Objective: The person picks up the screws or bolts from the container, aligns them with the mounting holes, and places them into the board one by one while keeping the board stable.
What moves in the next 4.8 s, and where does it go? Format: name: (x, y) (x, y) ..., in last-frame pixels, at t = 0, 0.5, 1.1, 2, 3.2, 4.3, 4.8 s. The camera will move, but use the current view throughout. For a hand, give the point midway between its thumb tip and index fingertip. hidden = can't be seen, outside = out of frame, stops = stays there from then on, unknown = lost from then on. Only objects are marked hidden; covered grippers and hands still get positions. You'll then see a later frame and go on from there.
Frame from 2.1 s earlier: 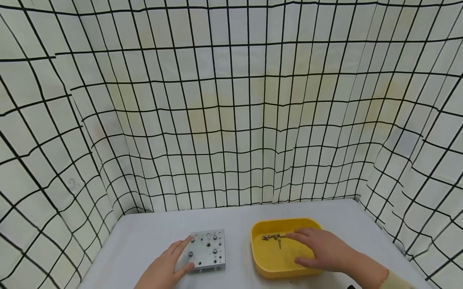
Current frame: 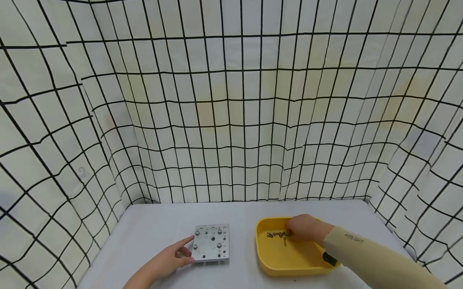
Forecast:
small silver screw: (288, 234) (290, 233) (293, 232) (288, 225) (231, 233) (204, 254) (203, 255)
right hand: (281, 235) (282, 236) (283, 232) (277, 220) (224, 228) (197, 251) (195, 255)

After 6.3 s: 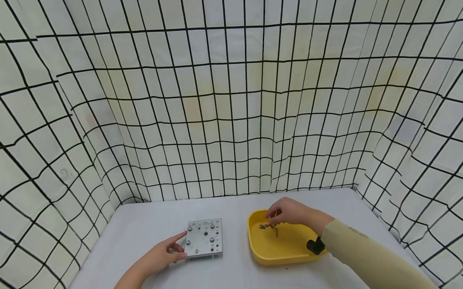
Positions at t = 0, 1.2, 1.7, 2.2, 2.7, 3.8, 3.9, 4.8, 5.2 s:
small silver screw: (276, 232) (277, 233) (279, 234) (279, 225) (276, 219) (218, 231) (216, 233) (210, 247) (211, 248)
right hand: (257, 220) (269, 231) (271, 231) (270, 224) (266, 218) (211, 229) (208, 230) (202, 247) (202, 248)

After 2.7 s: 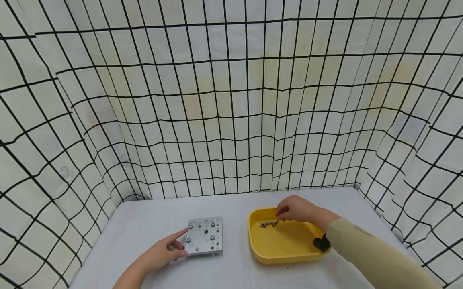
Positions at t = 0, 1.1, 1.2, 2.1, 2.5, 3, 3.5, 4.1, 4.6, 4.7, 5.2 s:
small silver screw: (277, 218) (218, 230) (216, 232) (211, 246) stops
right hand: (267, 217) (211, 227) (208, 228) (202, 245) (202, 246) (204, 238) (235, 218) (265, 217) (267, 223) stops

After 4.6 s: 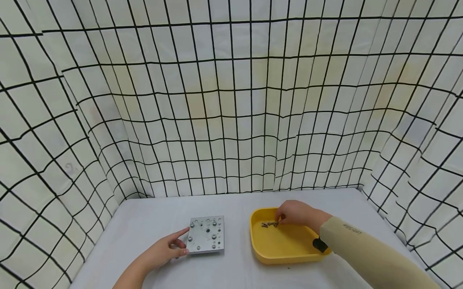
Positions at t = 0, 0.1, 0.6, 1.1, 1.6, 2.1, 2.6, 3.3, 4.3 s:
silver bolt: (276, 224) (276, 224) (276, 223) (278, 223) (278, 222) (277, 219) (276, 215) (245, 218) (209, 226)
right hand: (269, 223) (268, 223) (267, 226) (268, 225) (269, 226) (267, 219) (266, 213) (237, 216) (202, 224)

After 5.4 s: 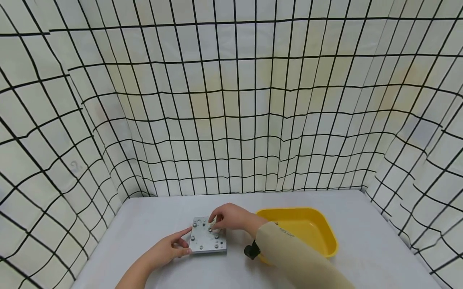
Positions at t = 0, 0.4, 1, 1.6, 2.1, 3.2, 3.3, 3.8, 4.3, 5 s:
silver bolt: (274, 224) (274, 224) (274, 224) (274, 224) (274, 223) (278, 225) (279, 223) (282, 219) (273, 219) (228, 218)
right hand: (203, 225) (222, 215) (264, 214) (264, 222) (264, 226) (269, 228) (270, 227) (272, 222) (263, 216) (220, 215)

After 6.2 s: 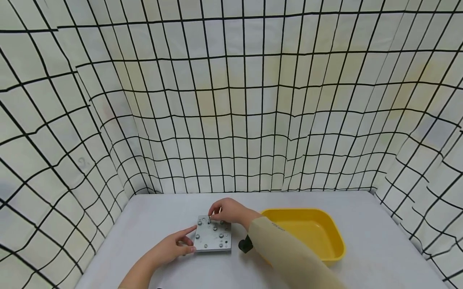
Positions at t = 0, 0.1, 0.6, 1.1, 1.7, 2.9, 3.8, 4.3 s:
right hand: (202, 217) (202, 217) (201, 219) (201, 219) (219, 212) (267, 225) (263, 229) (263, 229)

